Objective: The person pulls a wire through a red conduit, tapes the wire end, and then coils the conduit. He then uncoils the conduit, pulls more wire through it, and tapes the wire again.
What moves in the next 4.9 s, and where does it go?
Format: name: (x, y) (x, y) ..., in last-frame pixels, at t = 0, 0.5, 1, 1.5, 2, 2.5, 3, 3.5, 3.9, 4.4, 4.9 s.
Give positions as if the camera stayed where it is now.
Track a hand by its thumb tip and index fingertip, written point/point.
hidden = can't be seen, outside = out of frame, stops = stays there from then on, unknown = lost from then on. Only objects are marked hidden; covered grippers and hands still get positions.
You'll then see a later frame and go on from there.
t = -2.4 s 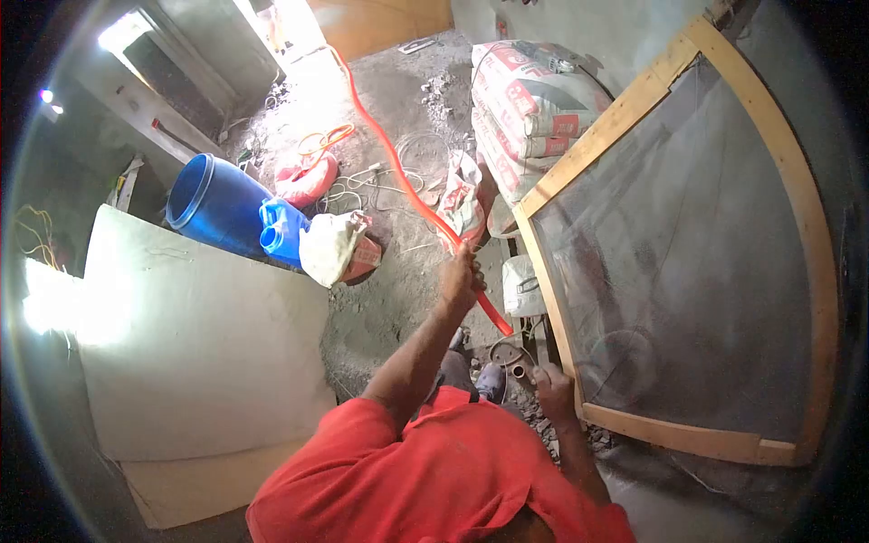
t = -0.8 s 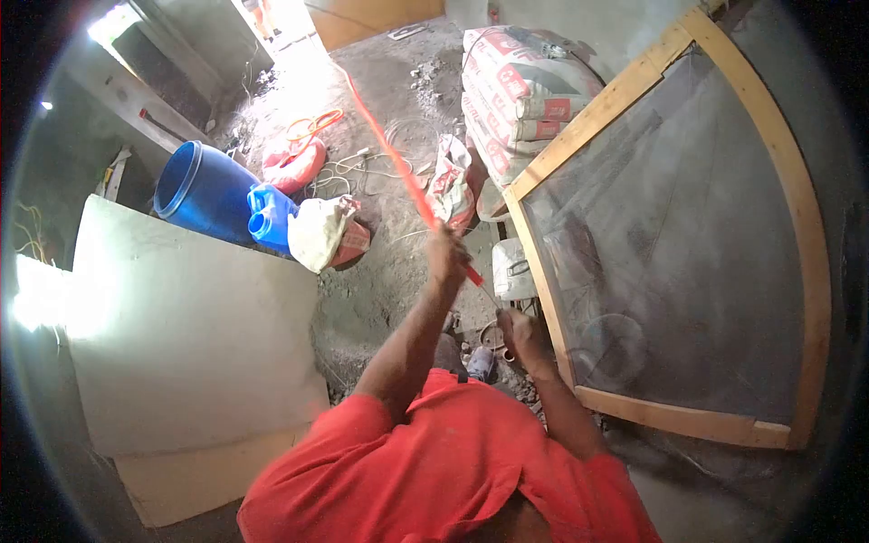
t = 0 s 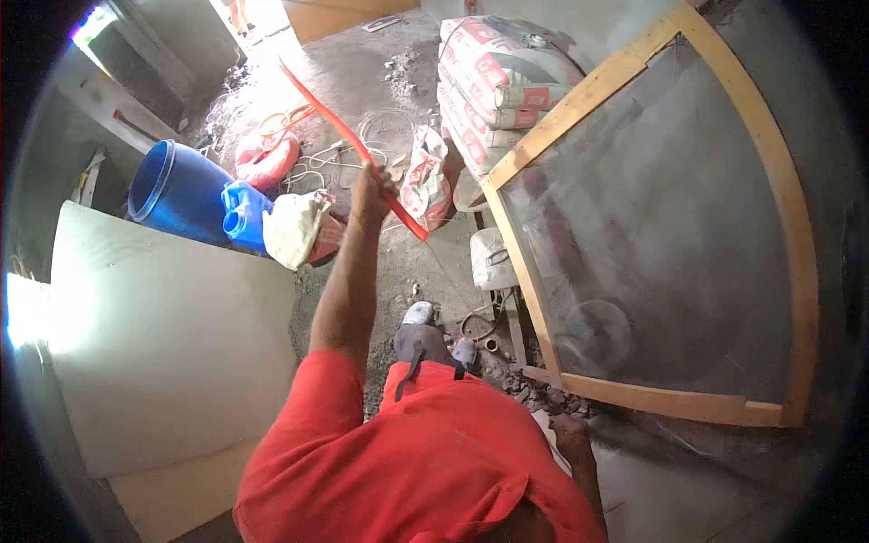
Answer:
red corrugated conduit: (348, 134) (378, 138) (338, 152) (354, 139) (390, 161) (368, 162) (370, 184) (371, 152) (413, 149) (359, 146) (346, 147)
thin metal pull wire: (451, 281) (481, 309) (439, 283) (458, 291) (501, 300) (498, 297) (533, 354) (514, 332) (502, 320) (457, 244) (441, 247)
left hand: (369, 157)/(381, 165) (447, 216)/(458, 233) (367, 189)/(381, 197) (364, 145)/(381, 154) (414, 182)/(426, 192) (337, 103)/(346, 116) (349, 143)/(354, 149) (349, 123)/(358, 131) (461, 201)/(470, 216) (416, 168)/(427, 180) (347, 149)/(361, 157)
right hand: (555, 420)/(554, 423) (484, 328)/(479, 319) (510, 363)/(505, 361) (554, 418)/(552, 415) (505, 306)/(495, 312) (543, 350)/(543, 357) (567, 393)/(569, 396) (604, 431)/(604, 439) (559, 406)/(565, 399) (484, 271)/(485, 274) (502, 301)/(508, 313)

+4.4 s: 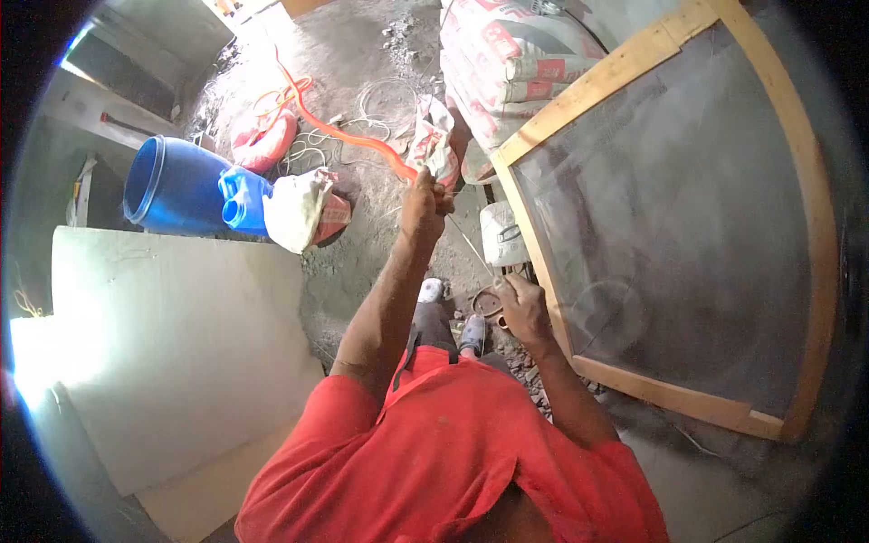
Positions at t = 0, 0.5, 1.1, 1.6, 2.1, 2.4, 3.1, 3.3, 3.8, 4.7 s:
red corrugated conduit: (356, 140) (342, 136) (372, 141) (325, 137) (384, 154) (390, 134) (374, 124) (396, 143) (374, 131) (339, 155)
thin metal pull wire: (471, 248) (454, 251) (487, 292) (481, 292) (461, 317) (485, 285) (484, 266) (482, 264) (485, 264) (517, 322)
left hand: (423, 161)/(435, 174) (343, 139)/(359, 146) (395, 155)/(408, 162) (336, 138)/(346, 145) (398, 185)/(410, 187) (387, 143)/(411, 147) (389, 125)/(399, 128) (452, 184)/(461, 198) (386, 136)/(398, 138) (297, 98)/(304, 106)
right hand: (501, 279)/(502, 281) (519, 312)/(525, 323) (513, 327)/(521, 335) (532, 356)/(533, 358) (478, 336)/(471, 326) (500, 305)/(494, 307) (500, 283)/(495, 268) (488, 266)/(483, 258) (510, 292)/(501, 285) (526, 334)/(523, 336)

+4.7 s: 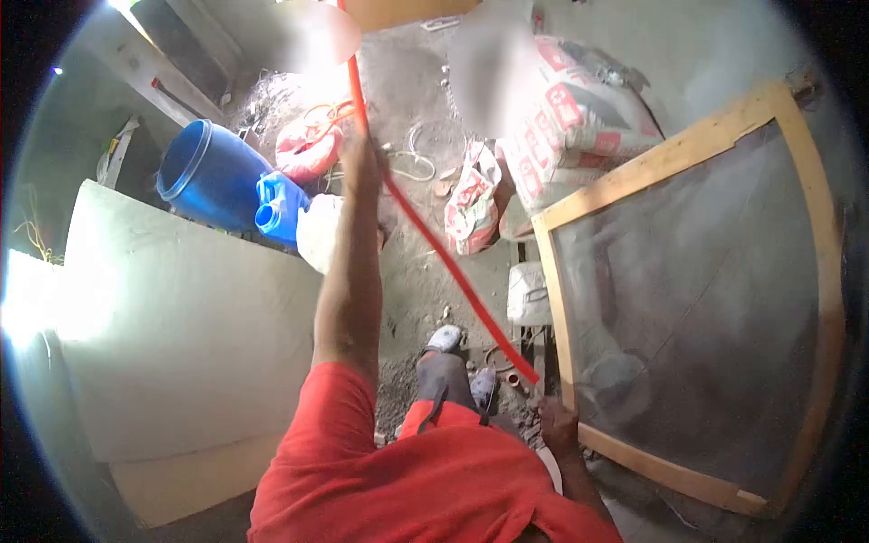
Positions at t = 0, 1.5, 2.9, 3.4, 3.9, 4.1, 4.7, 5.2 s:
red corrugated conduit: (399, 198) (466, 215) (454, 165) (423, 196) (388, 194) (421, 212) (428, 177) (457, 181)
thin metal pull wire: (540, 391) (528, 379) (510, 289) hidden hidden hidden hidden hidden
black electrical wires: hidden hidden (501, 292) (503, 354) (480, 360) (494, 362) (511, 355) (481, 364)
left hand: (367, 129)/(373, 138) (524, 294)/(527, 310) (491, 226)/(492, 241) (452, 226)/(466, 240) (404, 203)/(410, 217) (439, 236)/(443, 244) (456, 260)/(460, 275) (492, 263)/(501, 276)
right hand: (547, 403)/(543, 404) (539, 413)/(537, 401) (507, 289)/(511, 288) (507, 348)/(509, 346) (567, 495)/(571, 488) (568, 502)/(572, 496) (577, 470)/(573, 468) (557, 476)/(553, 478)

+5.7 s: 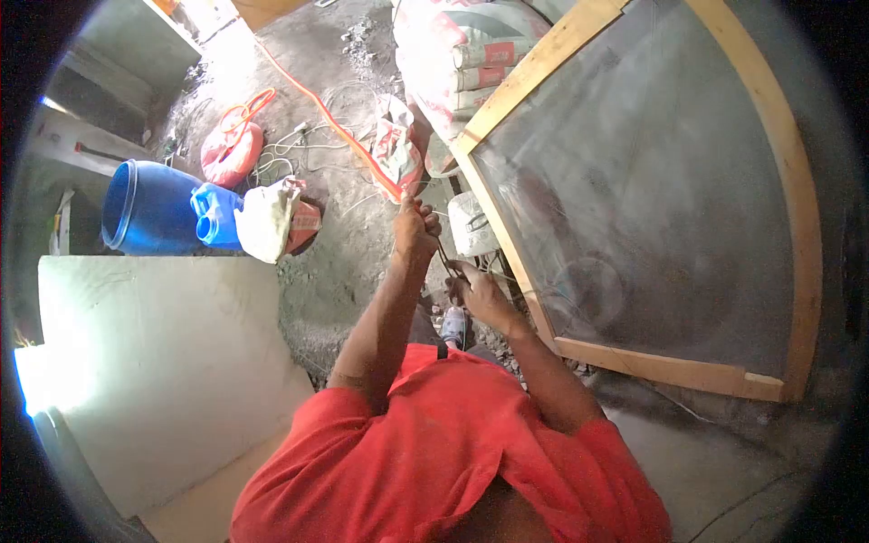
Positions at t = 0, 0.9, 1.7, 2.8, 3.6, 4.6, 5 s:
red corrugated conduit: (346, 137) (352, 149) (207, 103) (214, 29) (242, 63) outside (158, 13)
thin metal pull wire: hidden (533, 307) (327, 89) hidden hidden hidden hidden
black electrical wires: (447, 263) (460, 262) (263, 148) outside hidden hidden hidden
left hand: (401, 189)/(415, 199) (437, 237)/(451, 249) (239, 150)/(246, 128) (165, 76)/(169, 77) (206, 157)/(211, 161) (231, 46)/(232, 49) (161, 6)/(156, 16)
right hand: (452, 277)/(453, 259) (451, 252)/(452, 258) (254, 148)/(269, 152) outside outside outside (164, 14)/(162, 14)

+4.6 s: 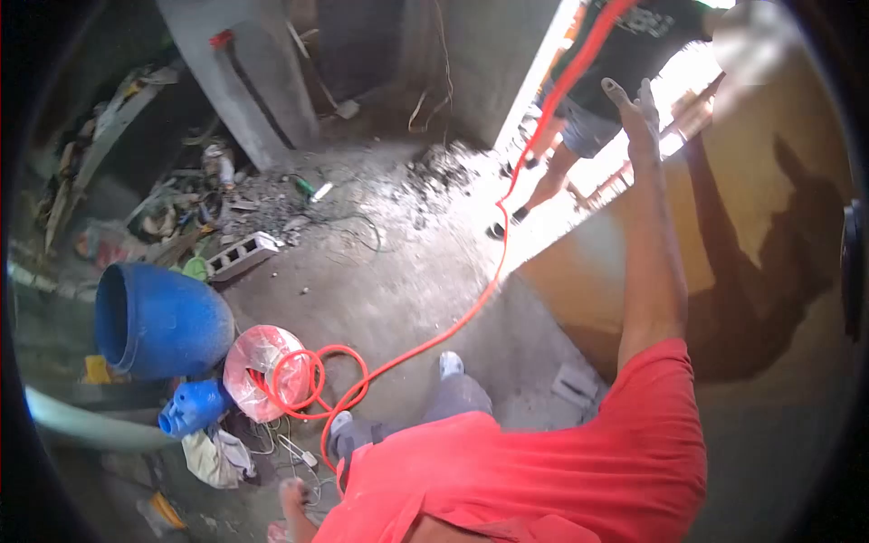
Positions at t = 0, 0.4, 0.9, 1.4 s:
red corrugated conduit: (478, 307) (430, 123) (477, 318) (417, 373)
left hand: (303, 477)/(300, 476) (223, 417)/(200, 394) outside/(542, 469) (424, 512)/(391, 489)
right hand: (606, 78)/(644, 81) (425, 160)/(425, 147) (442, 424)/(447, 406) (661, 324)/(596, 341)

